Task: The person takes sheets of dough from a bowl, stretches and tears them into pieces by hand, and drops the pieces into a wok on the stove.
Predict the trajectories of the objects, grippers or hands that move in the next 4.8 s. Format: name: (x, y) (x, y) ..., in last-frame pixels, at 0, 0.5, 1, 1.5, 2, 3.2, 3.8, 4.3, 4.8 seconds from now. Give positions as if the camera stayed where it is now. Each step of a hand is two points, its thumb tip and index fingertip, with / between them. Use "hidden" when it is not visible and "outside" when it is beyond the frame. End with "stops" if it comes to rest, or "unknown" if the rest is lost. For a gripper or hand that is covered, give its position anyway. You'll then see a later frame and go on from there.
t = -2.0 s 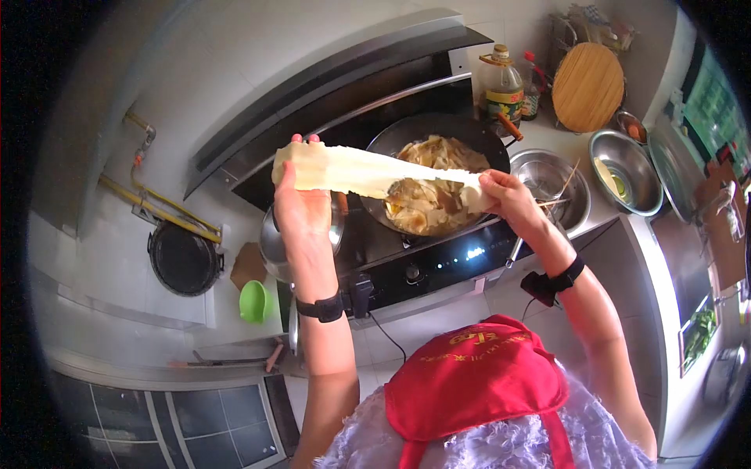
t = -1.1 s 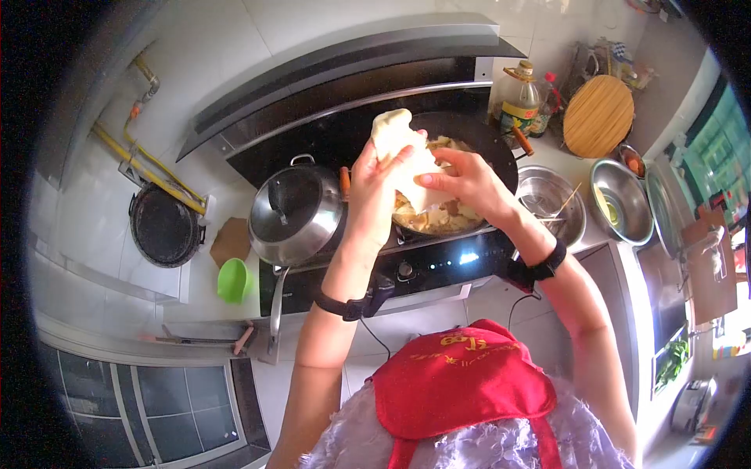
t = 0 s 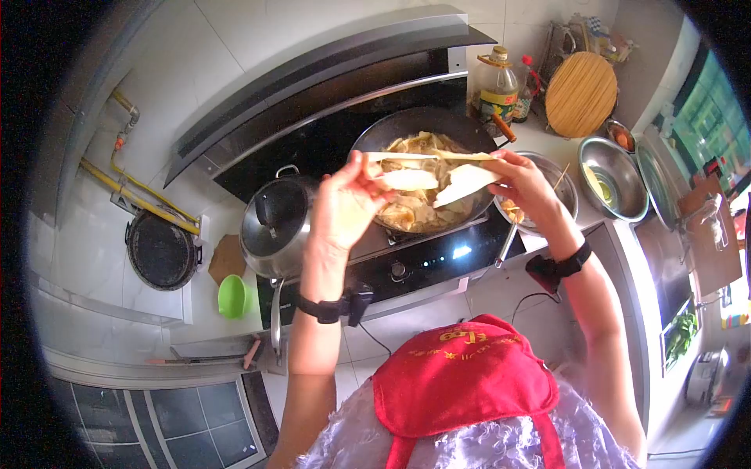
pale dough sheet: (434, 174) (495, 173) hidden hidden hidden hidden hidden hidden hidden
pale yellow dough sheet: (594, 182) (594, 182) (594, 182) (594, 182) (594, 182) (586, 192) (614, 187) (634, 134) (555, 83)
left hand: (351, 156)/(362, 167) (352, 152)/(359, 151) (382, 158)/(374, 136) (315, 232)/(305, 213) (417, 202)/(403, 190) (485, 215)/(463, 211) (508, 204)/(494, 197) (559, 163)/(550, 155) (482, 117)/(488, 143)
right hand: (489, 160)/(487, 162) (509, 159)/(502, 151) (454, 168)/(448, 161) (608, 220)/(602, 223) (622, 185)/(621, 186) (582, 176)/(583, 170) (619, 173)/(617, 168) (639, 127)/(635, 125) (581, 58)/(570, 57)

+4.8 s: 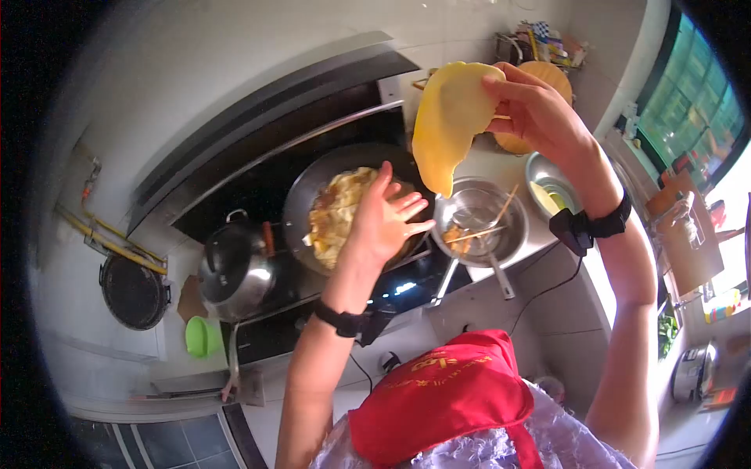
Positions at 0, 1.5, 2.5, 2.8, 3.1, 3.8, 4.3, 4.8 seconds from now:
pale yellow dough sheet: (449, 120) (329, 196) (303, 208) (270, 189) (255, 198) (305, 227) (276, 265) (279, 280)
left hand: (385, 164)/(405, 185) (251, 175)/(260, 175) (215, 125)/(240, 146) (228, 64)/(256, 104) (176, 49)/(193, 89) (258, 195)/(278, 180) (288, 251)/(296, 210) (291, 257)/(295, 248)
right hand: (490, 79)/(478, 80) (407, 202)/(394, 202) (427, 279)/(412, 254) (323, 259)/(305, 188) (287, 247)/(294, 244) (291, 201)/(282, 195) (261, 229)/(267, 228) (246, 292)/(248, 289)

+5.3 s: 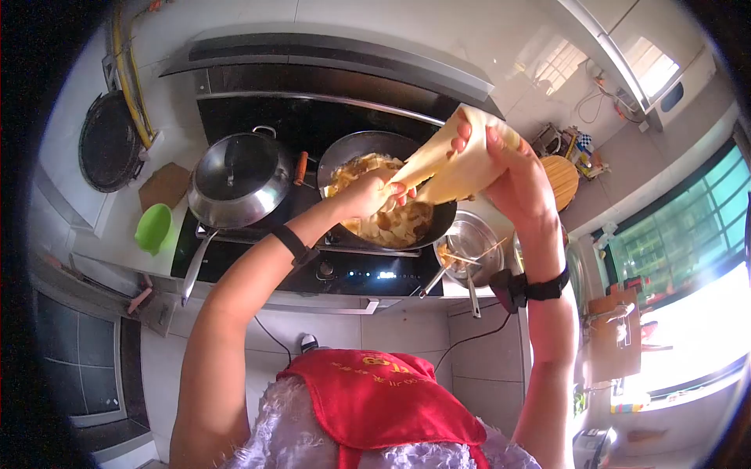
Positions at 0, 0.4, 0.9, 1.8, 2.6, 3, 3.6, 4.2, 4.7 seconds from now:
pale yellow dough sheet: (458, 162) (468, 157) (454, 161) (378, 221) (415, 248) (431, 238) (447, 239) (441, 253) (440, 249)
folded pale yellow dough piece: hidden hidden hidden (537, 182) (473, 242) (489, 245) stops
left hand: (404, 187)/(408, 196) (448, 171)/(455, 131) (469, 165)/(468, 186) (391, 216)/(394, 215) (417, 247)/(418, 238) (430, 239)/(431, 226) (425, 219)/(422, 218) (445, 232)/(442, 232) (431, 213)/(430, 220)
right hand: (498, 125)/(462, 125) (502, 127)/(475, 112) (472, 119)/(450, 114) (546, 153)/(527, 146) (481, 233)/(481, 233) (477, 227)/(447, 221) (472, 234)/(469, 239) (451, 252)/(441, 257) (455, 255)/(443, 259)

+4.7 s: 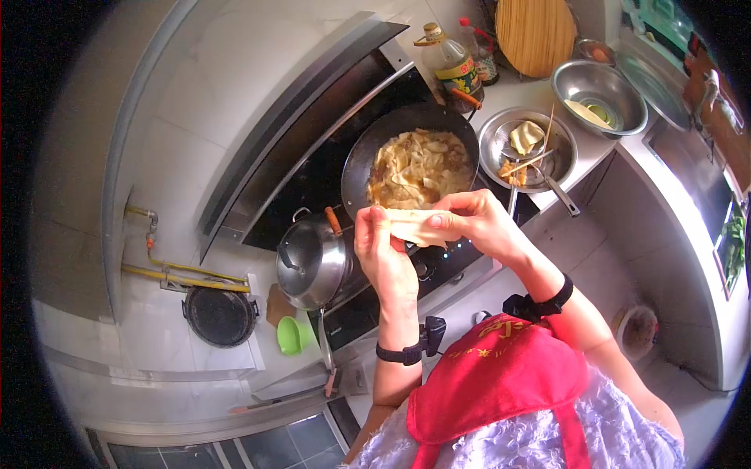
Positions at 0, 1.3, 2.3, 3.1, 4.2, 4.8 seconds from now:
pale yellow dough sheet: (414, 226) (412, 221) (414, 224) (403, 233) (432, 223) (426, 204)
left hand: (374, 208)/(382, 212) (418, 216)/(416, 210) (392, 212)/(376, 208) (392, 219)/(377, 218) (387, 202)/(396, 198) (372, 178)/(396, 194)
right hand: (433, 219)/(433, 226) (429, 214)/(432, 212) (435, 224)/(433, 227) (435, 224)/(430, 197) (440, 232)/(438, 230) (421, 202)/(418, 193)

